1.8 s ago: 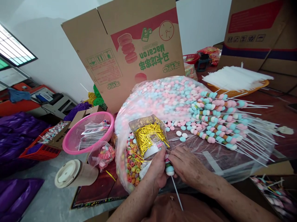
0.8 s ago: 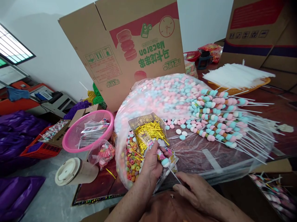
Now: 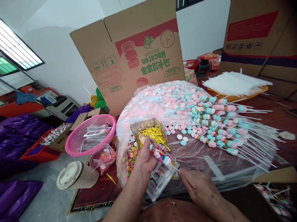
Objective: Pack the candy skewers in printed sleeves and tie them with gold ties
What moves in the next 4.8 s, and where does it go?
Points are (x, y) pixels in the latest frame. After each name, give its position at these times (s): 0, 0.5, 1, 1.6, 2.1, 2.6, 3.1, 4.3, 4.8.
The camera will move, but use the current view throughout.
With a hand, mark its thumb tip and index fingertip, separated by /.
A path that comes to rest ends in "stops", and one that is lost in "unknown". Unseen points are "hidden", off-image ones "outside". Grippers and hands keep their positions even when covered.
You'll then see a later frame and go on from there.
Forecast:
pastel candy skewer: (162, 157) (162, 153) (160, 157) (157, 159) (158, 158) (161, 147) (162, 149) (159, 152) (163, 157)
printed clear sleeve: (159, 154) (159, 148) (157, 149) (154, 155) (156, 155) (158, 142) (159, 144) (157, 149) (157, 149)
left hand: (148, 134)/(155, 141) (154, 137)/(160, 144) (151, 139)/(162, 141) (145, 136)/(152, 140) (144, 139)/(159, 144) (163, 156)/(158, 153) (160, 157)/(162, 153) (150, 135)/(157, 136) (156, 139)/(163, 147)
right hand: (182, 175)/(180, 181) (174, 169)/(174, 179) (172, 169)/(172, 183) (173, 174)/(172, 182) (172, 173)/(170, 182) (178, 167)/(172, 167) (180, 169)/(173, 168) (170, 165)/(170, 175) (165, 157)/(168, 167)

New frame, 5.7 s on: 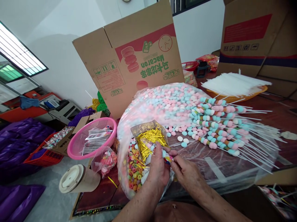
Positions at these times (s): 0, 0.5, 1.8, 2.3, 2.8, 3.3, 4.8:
pastel candy skewer: (165, 155) (163, 153) (161, 146) (165, 166) (160, 168) (153, 173) (121, 190)
printed clear sleeve: (161, 152) (156, 148) (158, 144) (164, 167) (159, 170) (153, 175) (121, 193)
left hand: (158, 141)/(166, 149) (159, 143)/(167, 150) (178, 181)/(177, 183) (166, 166)/(168, 175) (161, 164)/(165, 170) (154, 168)/(157, 174) (120, 176)/(122, 174)
right hand: (172, 160)/(171, 164) (171, 161)/(167, 166) (176, 161)/(174, 167) (172, 161)/(175, 169) (162, 162)/(164, 170) (153, 163)/(156, 171) (136, 163)/(136, 163)

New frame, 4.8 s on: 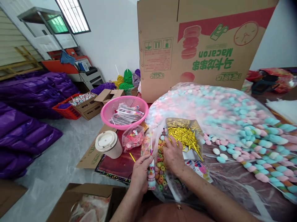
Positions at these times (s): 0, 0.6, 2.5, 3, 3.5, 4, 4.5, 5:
pastel candy skewer: (151, 171) (183, 168) (281, 178) hidden hidden hidden hidden hidden
printed clear sleeve: (151, 174) (183, 169) (281, 178) hidden hidden hidden hidden hidden
printed clear sleeve: hidden hidden hidden hidden (195, 172) (208, 174) (209, 168) (209, 166)
left hand: (154, 158)/(151, 156) (185, 163)/(185, 170) (217, 188)/(213, 190) (194, 165)/(191, 169) (195, 163)/(193, 155) (210, 174)/(205, 171) (204, 168)/(206, 170) (204, 166)/(207, 167)
right hand: (164, 152)/(163, 152) (186, 162)/(177, 147) (278, 192)/(267, 185) outside/(289, 200) (199, 159)/(198, 162) (218, 170)/(218, 178) (261, 172)/(257, 179) outside/(278, 184)

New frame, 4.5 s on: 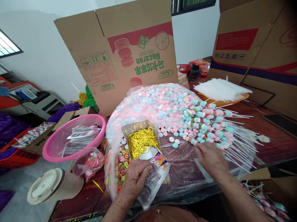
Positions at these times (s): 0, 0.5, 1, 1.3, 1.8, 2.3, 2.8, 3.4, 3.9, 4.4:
pastel candy skewer: hidden (178, 158) (184, 162) (180, 166) (178, 167) (164, 168) (151, 163) (149, 153) (152, 167) (147, 188)
printed clear sleeve: (155, 166) (150, 167) (152, 167) (154, 166) (153, 164) (157, 165) (147, 156) (147, 151) (152, 167) (146, 191)
left hand: (150, 168)/(154, 169) (145, 169)/(150, 168) (149, 170)/(149, 177) (147, 166)/(150, 174) (147, 164)/(144, 178) (157, 158)/(156, 154) (151, 147)/(155, 157) (172, 189)/(172, 181) (155, 173)/(151, 172) (157, 179)/(160, 186)
right hand: (194, 149)/(195, 156) (206, 163)/(195, 158) (215, 170)/(201, 165) (211, 175)/(197, 169) (211, 177)/(196, 172) (183, 180)/(175, 179) (159, 173)/(160, 185) (165, 166)/(166, 177) (166, 168)/(171, 178) (153, 169)/(158, 179)

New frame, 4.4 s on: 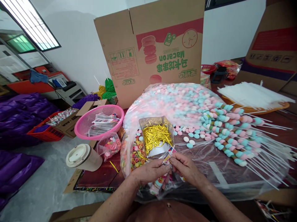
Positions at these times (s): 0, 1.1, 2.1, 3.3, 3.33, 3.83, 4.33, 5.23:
pastel candy skewer: (161, 174) (137, 164) (151, 166) (156, 167) (156, 167) (164, 155) (154, 173) hidden
printed clear sleeve: (161, 176) (137, 166) (151, 167) (156, 169) (156, 169) (164, 156) (154, 174) hidden
gold twist tie: hidden hidden (153, 155) (156, 153) (156, 152) (168, 144) (157, 154) hidden
left hand: (173, 167)/(174, 175) (140, 153)/(141, 157) (152, 159)/(155, 161) (156, 153)/(154, 153) (156, 153)/(154, 152) (136, 141)/(158, 156) unknown
right hand: (169, 159)/(172, 169) (155, 145)/(154, 149) (150, 156)/(156, 163) (159, 155)/(159, 162) (159, 154)/(160, 161) (163, 152)/(164, 162) (161, 153)/(162, 162) (184, 166)/(182, 169)

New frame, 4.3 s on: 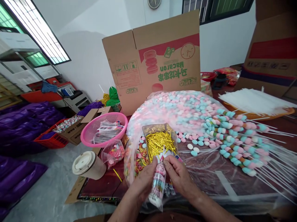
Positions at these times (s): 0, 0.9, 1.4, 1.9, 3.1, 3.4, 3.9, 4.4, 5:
pastel candy skewer: hidden hidden hidden hidden hidden hidden hidden (199, 150) (198, 165)
printed clear sleeve: hidden hidden hidden hidden (177, 164) (180, 158) (170, 152) (169, 154) (172, 160)
right hand: (165, 161)/(167, 171) (189, 176)/(188, 179) (209, 201)/(203, 197) unknown

